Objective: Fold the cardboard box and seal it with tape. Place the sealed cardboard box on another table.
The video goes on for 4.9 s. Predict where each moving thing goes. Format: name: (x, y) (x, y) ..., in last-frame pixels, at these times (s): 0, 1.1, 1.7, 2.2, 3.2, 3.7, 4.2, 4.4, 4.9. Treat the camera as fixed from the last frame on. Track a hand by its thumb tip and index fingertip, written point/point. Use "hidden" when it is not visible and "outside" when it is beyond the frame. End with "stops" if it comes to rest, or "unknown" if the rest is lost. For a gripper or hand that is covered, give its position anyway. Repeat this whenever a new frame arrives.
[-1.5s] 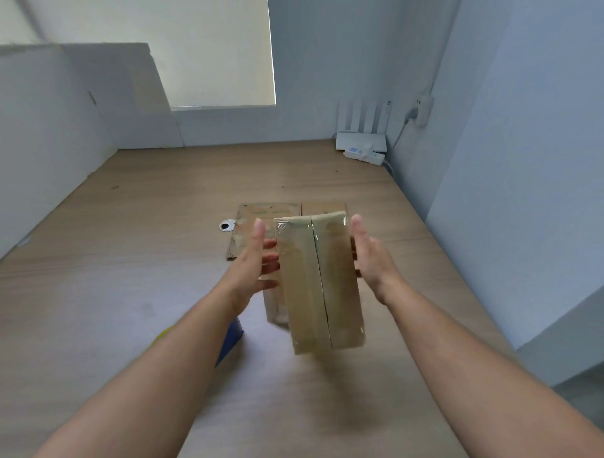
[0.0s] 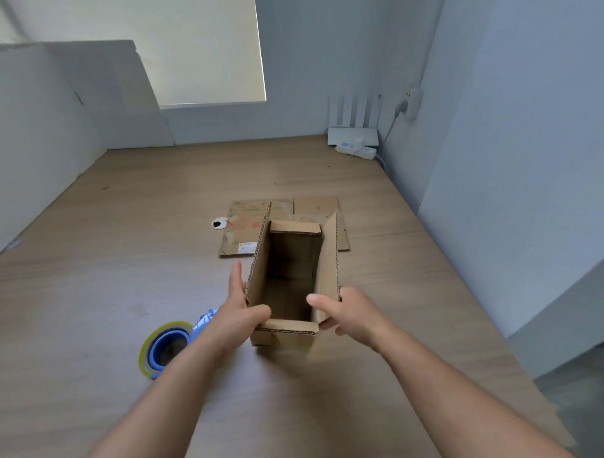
narrow brown cardboard box: (293, 281) (281, 277) (291, 285) (232, 277) hidden hidden hidden hidden hidden
left hand: (268, 316)/(243, 257) (259, 273)/(230, 242) (241, 269)/(243, 295) (165, 333)/(171, 350) unknown
right hand: (307, 297)/(322, 312) (288, 201)/(308, 210) (317, 282)/(317, 274) (265, 288)/(267, 273) unknown

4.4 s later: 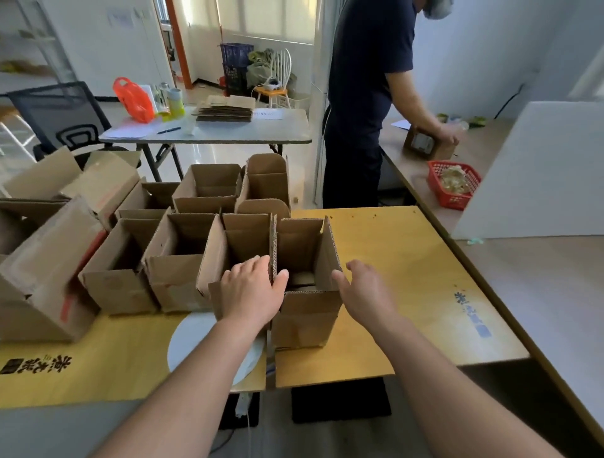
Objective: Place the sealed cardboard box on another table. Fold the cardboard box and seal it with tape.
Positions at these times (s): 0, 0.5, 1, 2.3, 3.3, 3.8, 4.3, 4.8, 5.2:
left hand: (282, 266)/(267, 252) (414, 346)/(405, 315) outside outside outside outside outside outside outside
right hand: (337, 269)/(347, 266) (461, 365)/(469, 338) outside outside outside unknown

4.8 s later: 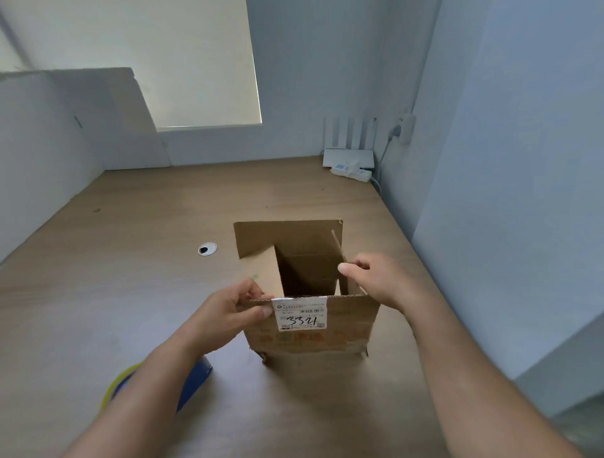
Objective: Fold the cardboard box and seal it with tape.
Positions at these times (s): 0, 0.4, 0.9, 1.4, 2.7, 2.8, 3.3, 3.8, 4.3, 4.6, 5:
cardboard box with white 3321 label: (304, 293) (294, 292) (298, 288) (298, 281) (286, 321) (284, 324) (281, 331) (290, 299) (292, 328) (287, 332) (290, 350)
left hand: (267, 307)/(260, 309) (262, 301)/(259, 292) (250, 298)/(235, 284) (250, 297)/(250, 282) (232, 315)/(253, 330) (229, 312)/(245, 327) (230, 323)/(239, 338) (237, 298)/(250, 301) (244, 315)/(254, 330) (247, 326)/(258, 337) (252, 344)/(231, 320)
right hand: (342, 262)/(349, 277) (322, 292)/(327, 275) (320, 281)/(349, 227) (330, 212)/(333, 199) (332, 287)/(313, 313) (329, 293)/(313, 320) (323, 295)/(326, 329) (344, 288)/(331, 299) (339, 302)/(331, 334) (336, 301)/(327, 337) (333, 332)/(350, 314)

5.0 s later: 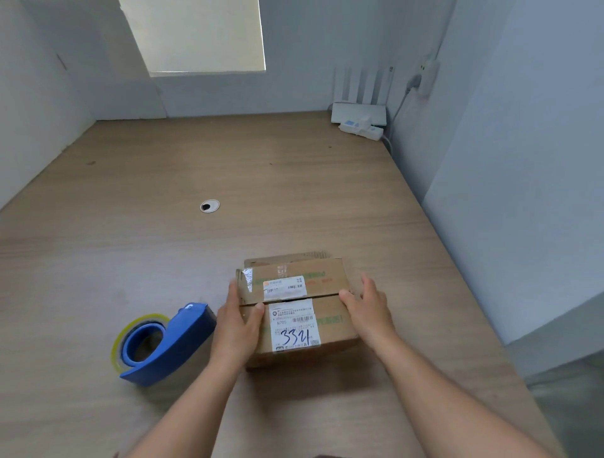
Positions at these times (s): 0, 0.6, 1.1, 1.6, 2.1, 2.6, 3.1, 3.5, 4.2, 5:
blue tape dispenser with tape roll: (163, 344) (163, 344) (163, 344) (163, 344) (163, 344) (163, 344) (166, 334) (229, 279) (277, 312) (264, 291)
left hand: (260, 300)/(237, 276) (249, 299)/(245, 293) (252, 306)/(250, 285) (251, 294)/(251, 283) (279, 315)/(270, 293) (254, 294)/(250, 276) (194, 346)/(162, 347) (241, 282)/(226, 282) (289, 320)/(271, 308) (287, 276)/(251, 287)
right hand: (341, 290)/(358, 274) (342, 285)/(343, 275) (337, 290)/(347, 265) (334, 297)/(341, 275) (334, 292)/(340, 273) (324, 293)/(321, 275) (323, 294)/(320, 278) (323, 293)/(320, 276) (322, 295)/(315, 267) (327, 277)/(324, 284)

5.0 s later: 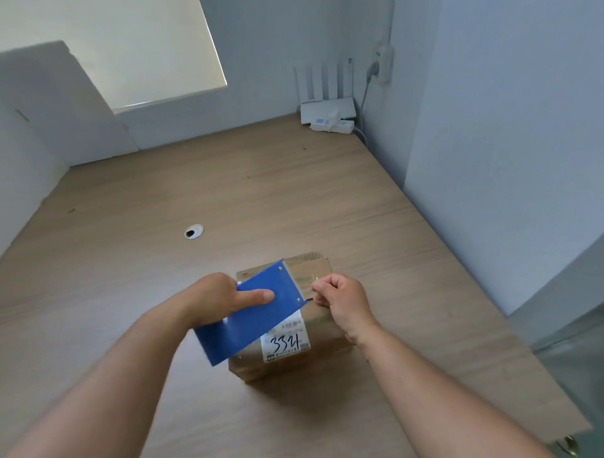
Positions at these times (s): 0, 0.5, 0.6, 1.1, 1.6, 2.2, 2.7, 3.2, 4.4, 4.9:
cardboard box with white 3321 label: (288, 316) (288, 316) (288, 316) (288, 316) (287, 315) (278, 316) (274, 317) (276, 320) (288, 322) (290, 321)
blue tape dispenser with tape roll: (250, 314) (265, 299) (275, 299) (276, 298) (277, 301) (138, 337) (167, 345) (163, 324) (174, 335) (174, 335)
left hand: (272, 293)/(239, 311) (295, 281)/(264, 287) (305, 280)/(273, 286) (306, 280)/(276, 287) (307, 282)/(277, 286) (178, 325)/(154, 340) (205, 324)/(182, 327) (185, 324)/(171, 324) (271, 368)/(236, 330) (301, 366)/(253, 312)
right hand: (315, 284)/(313, 292) (341, 276)/(337, 289) (356, 282)/(351, 294) (344, 285)/(345, 297) (331, 279)/(331, 297) (334, 283)/(338, 296) (332, 283)/(337, 294) (331, 284)/(334, 301) (312, 261)/(332, 267) (287, 293)/(323, 255)

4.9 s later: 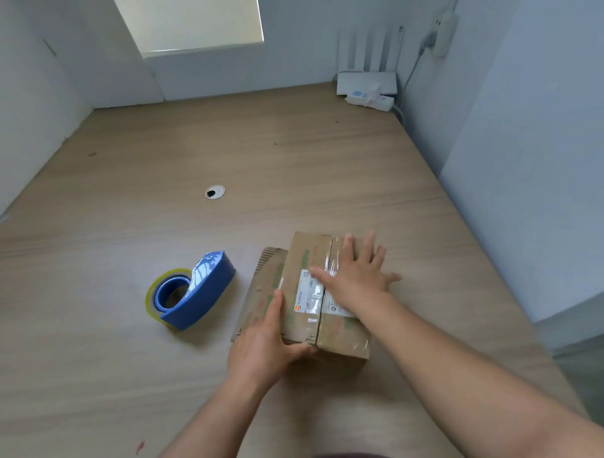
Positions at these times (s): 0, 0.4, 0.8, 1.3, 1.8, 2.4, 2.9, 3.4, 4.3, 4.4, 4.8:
cardboard box with white 3321 label: (311, 295) (321, 283) (345, 278) (296, 293) (303, 293) (299, 288) (302, 294) (298, 296) (292, 313) stops
blue tape dispenser with tape roll: (191, 290) (191, 290) (191, 290) (191, 290) (191, 290) (191, 290) (191, 290) (189, 285) (236, 325) (239, 326) (244, 337)
left hand: (318, 341)/(274, 280) (314, 309)/(281, 281) (333, 304)/(303, 265) (281, 318)/(260, 286) (302, 320)/(270, 272) (308, 326)/(268, 276) (275, 308)/(252, 269) (214, 291)/(190, 304) (217, 354)/(232, 329) (221, 353)/(235, 329) (237, 343)/(238, 333)
right hand: (310, 266)/(350, 233) (310, 316)/(370, 265) (339, 311)/(397, 265) (288, 318)/(338, 261) (310, 286)/(340, 261) (290, 292)/(325, 247) (312, 343)/(317, 286) (312, 342)/(315, 286) (270, 290)/(261, 272) (280, 289)/(274, 287) (298, 288)/(300, 296)

